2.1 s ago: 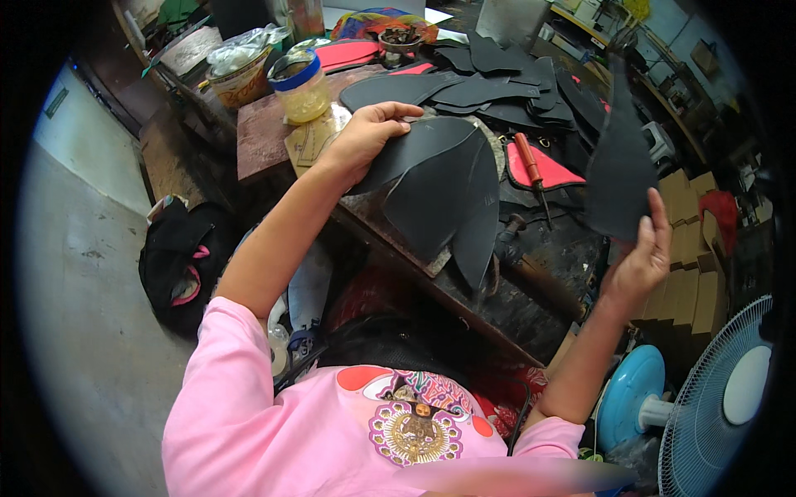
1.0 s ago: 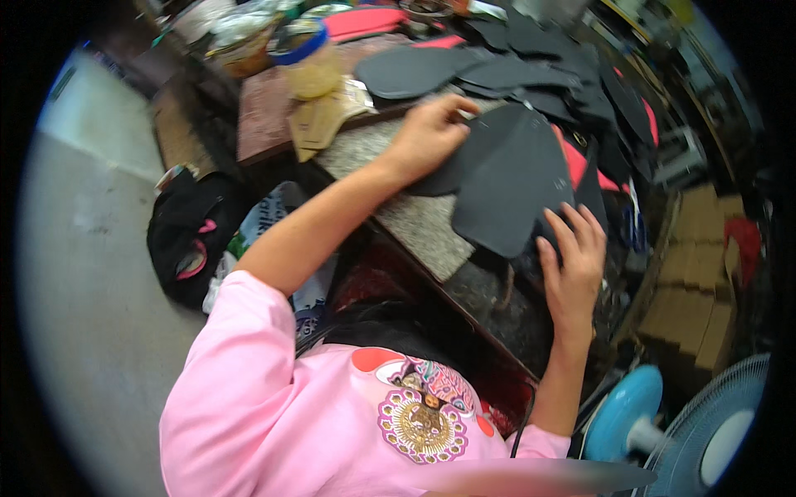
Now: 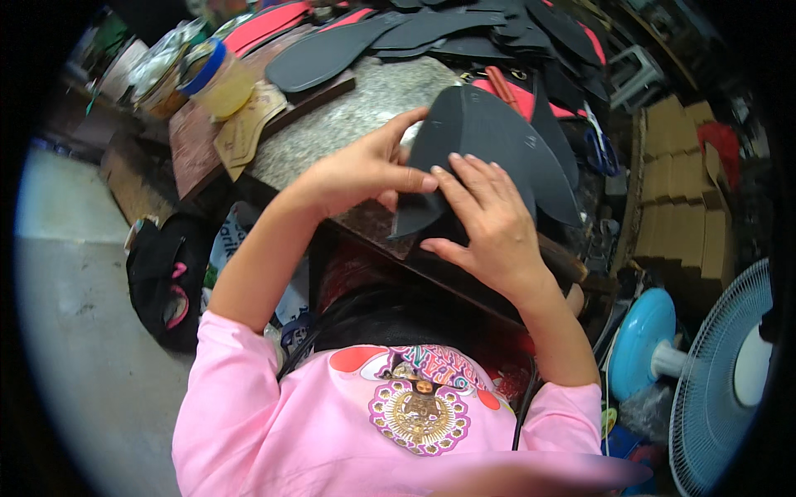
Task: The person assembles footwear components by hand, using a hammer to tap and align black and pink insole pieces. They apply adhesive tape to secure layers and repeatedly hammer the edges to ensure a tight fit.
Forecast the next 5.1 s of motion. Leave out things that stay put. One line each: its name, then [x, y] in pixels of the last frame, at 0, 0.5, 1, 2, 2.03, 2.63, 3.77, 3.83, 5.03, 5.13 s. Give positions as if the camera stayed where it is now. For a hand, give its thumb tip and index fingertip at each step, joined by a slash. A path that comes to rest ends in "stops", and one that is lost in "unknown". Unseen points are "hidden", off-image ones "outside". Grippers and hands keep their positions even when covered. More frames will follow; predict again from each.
black and pink joined shoe upper: [500, 155] [490, 155] [540, 141] [525, 182] [526, 181] [536, 171] [496, 153] [496, 153] [354, 139] [362, 147]
black leaf-shaped panel with pink lining: [432, 149] [416, 156] [561, 61] [535, 77] [536, 78] [556, 86] hidden hidden [348, 65] [363, 73]
white tape strip: hidden hidden [503, 73] [466, 81] [467, 82] [473, 65] [482, 69] [482, 66] [617, 141] [603, 135]
left hand: [426, 178]/[425, 117] [413, 187]/[422, 138] [433, 152]/[432, 83] [513, 144]/[521, 128] [516, 141]/[521, 128] [529, 133]/[542, 117] [467, 93]/[468, 54] [463, 94]/[465, 53] [260, 62]/[276, 60] [261, 75]/[276, 75]
right hand: [435, 240]/[442, 170] [460, 212]/[456, 188] [615, 141]/[601, 120] [558, 171]/[542, 131] [558, 171]/[541, 132] [570, 126]/[545, 121] [473, 39]/[487, 68] [479, 39]/[484, 69] [666, 147]/[653, 154] [649, 134]/[635, 143]

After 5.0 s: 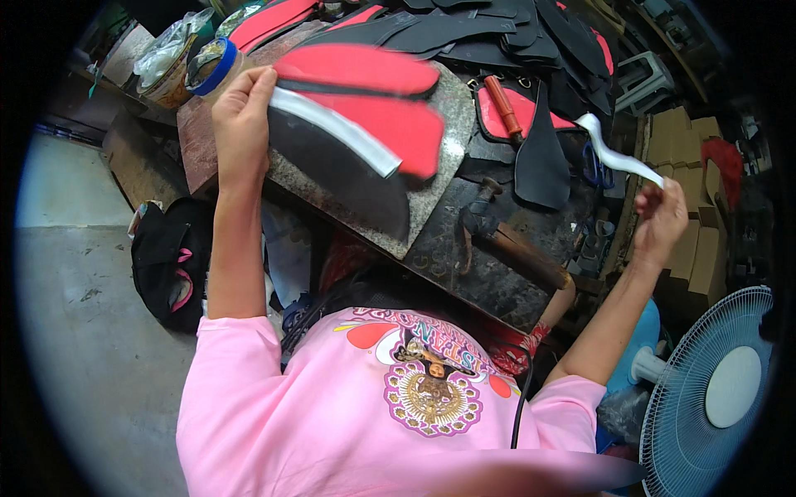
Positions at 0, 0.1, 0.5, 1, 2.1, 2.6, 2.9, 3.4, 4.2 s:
black and pink joined shoe upper: [361, 143] [368, 150] [379, 157] [395, 144] [444, 66] [448, 99] [444, 105] [445, 116] [443, 131]
black leaf-shaped panel with pink lining: [358, 70] [372, 78] [397, 100] [425, 82] [414, 114] [402, 138] [402, 136] [395, 143] [366, 147]
white tape strip: [616, 157] [602, 150] [533, 137] [502, 125] hidden [535, 134] stops
left hand: [272, 64]/[287, 62] [272, 77]/[286, 76] [304, 93]/[312, 85] [351, 79]/[350, 63] [401, 103]/[401, 71] [413, 147]/[403, 103] [408, 150]/[403, 110] [409, 144]/[405, 117] [380, 197]/[388, 149]
right hand: [662, 169]/[649, 174] [647, 156]/[632, 163] [523, 146]/[545, 149] [519, 120]/[526, 108] [477, 148]/[487, 110] [436, 145]/[442, 126] [440, 144]/[434, 127] [427, 184]/[437, 138] [497, 166]/[494, 146]

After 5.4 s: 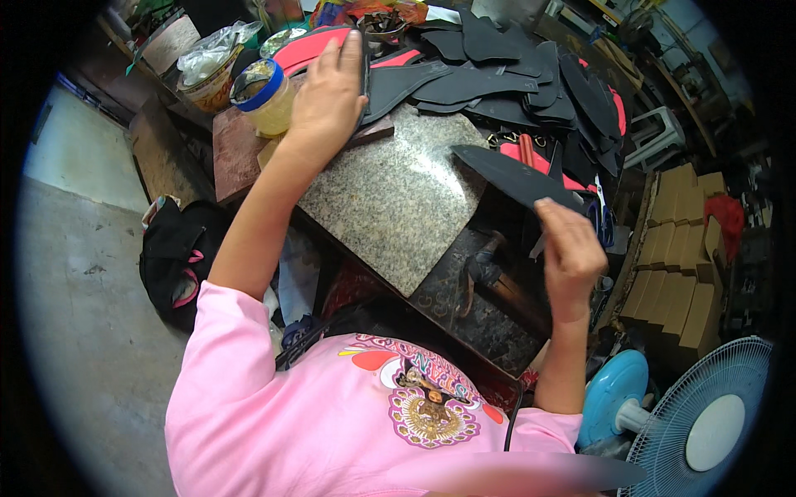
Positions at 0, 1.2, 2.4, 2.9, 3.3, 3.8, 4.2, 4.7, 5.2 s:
black and pink joined shoe upper: [516, 178] [510, 178] [551, 177] [508, 188] [468, 248] [454, 260] [428, 238] [417, 246] [401, 234]
black leaf-shaped panel with pink lining: [361, 77] [338, 93] stops
black leaf-shaped panel: hidden [487, 45] [411, 216] [407, 153] stops
left hand: [366, 101]/[356, 42] [453, 74]/[449, 68] [405, 188]/[403, 147] [449, 158]/[450, 131] [458, 197]/[473, 168] [458, 209]/[479, 180] [419, 175]/[435, 152] [407, 179]/[428, 146] [375, 173]/[396, 134]
right hand: [552, 227]/[544, 199] [521, 121]/[526, 104] [599, 217]/[601, 196] [579, 230]/[573, 203] [536, 190]/[520, 178] [508, 188]/[514, 170] [541, 229]/[532, 228] [525, 223]/[518, 206] [494, 246]/[494, 247]

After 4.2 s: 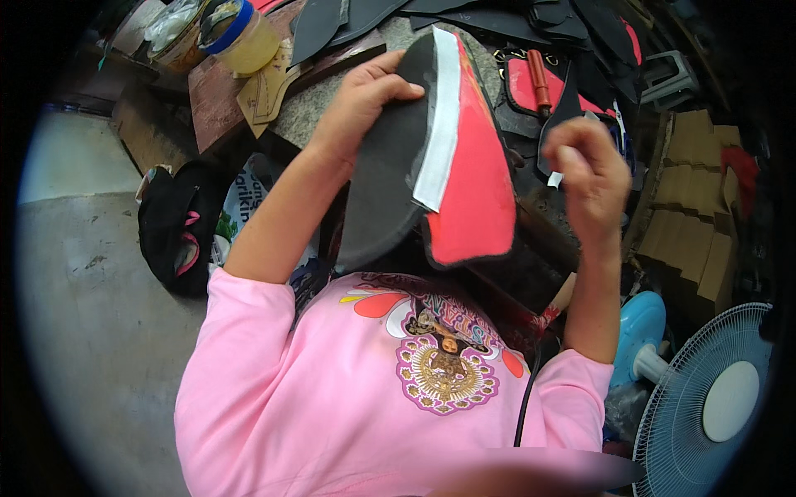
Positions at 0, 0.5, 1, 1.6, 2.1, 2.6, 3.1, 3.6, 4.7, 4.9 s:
black and pink joined shoe upper: [435, 162] [423, 171] [404, 159] [429, 187] [352, 166] [352, 168] [415, 135] stops
black leaf-shaped panel: [403, 67] [403, 67] [403, 67] [403, 67] [403, 67] [427, 121] [494, 86] stops
left hand: [418, 90]/[435, 65] [405, 94]/[427, 58] [366, 91]/[388, 48] [416, 127]/[434, 88] [313, 107]/[330, 74] [321, 107]/[336, 75] [372, 70]/[373, 27] outside outside unknown
right hand: [564, 148]/[554, 146] [544, 141]/[535, 123] [511, 167]/[511, 168] [482, 123]/[492, 122] [446, 145]/[472, 127] [456, 142]/[482, 115] [542, 111]/[548, 98] [551, 98]/[553, 90] [493, 21]/[489, 11] [459, 1]/outside

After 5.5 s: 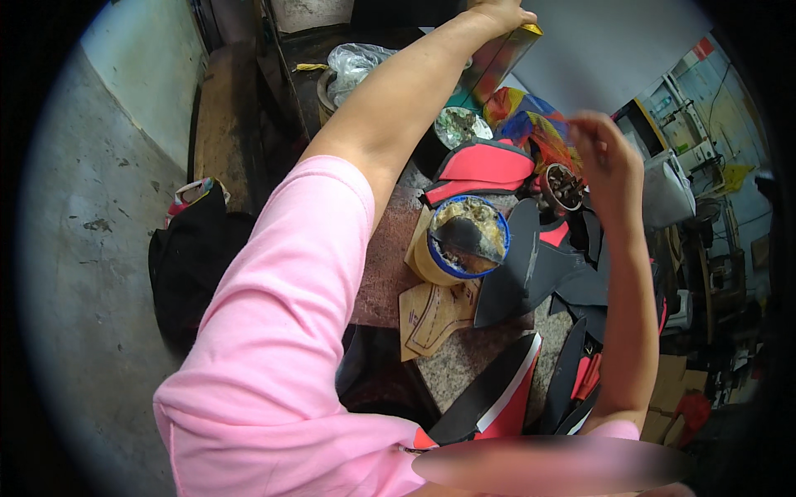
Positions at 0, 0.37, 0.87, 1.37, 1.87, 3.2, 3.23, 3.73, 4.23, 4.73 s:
rectangular metal glue can: [500, 60] [509, 63] [515, 63] [521, 66] [524, 75] [531, 73] [531, 74] [526, 70] [530, 78] [532, 70]
left hand: [532, 19]/[513, 10] [538, 33]/[520, 18] [538, 33]/[534, 13] [532, 60]/[530, 33] [550, 60]/[538, 48] [564, 64]/[542, 31] [564, 65]/[542, 32] [567, 60]/[546, 24] [569, 71]/[552, 22] [567, 61]/[545, 15]
right hand: [573, 133]/[576, 123] [543, 35]/[538, 31] [550, 52]/[543, 39] [550, 67]/[545, 54] [551, 67]/[549, 56] [564, 99]/[558, 70] [561, 101]/[550, 68] [527, 88]/[527, 67] [559, 96]/[534, 66] [562, 90]/[547, 73]

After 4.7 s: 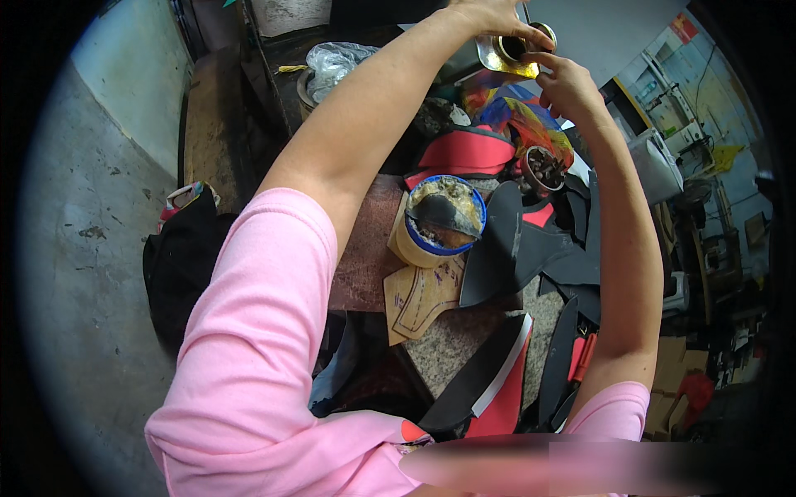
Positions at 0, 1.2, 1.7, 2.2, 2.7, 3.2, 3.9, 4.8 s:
black and pink joined shoe upper: [490, 385] [490, 385] [490, 385] [490, 385] [485, 369] stops
rectangular metal glue can: [506, 56] [464, 52] hidden hidden hidden hidden hidden hidden
left hand: [540, 45]/[517, 3] [477, 2]/outside unknown
right hand: [537, 74]/[522, 58] [521, 36]/[553, 4] [612, 215]/[640, 185] [578, 360]/[607, 327] [571, 373]/[565, 357] [542, 312]/[532, 297] [540, 398]/[537, 377] [520, 416]/[527, 408]

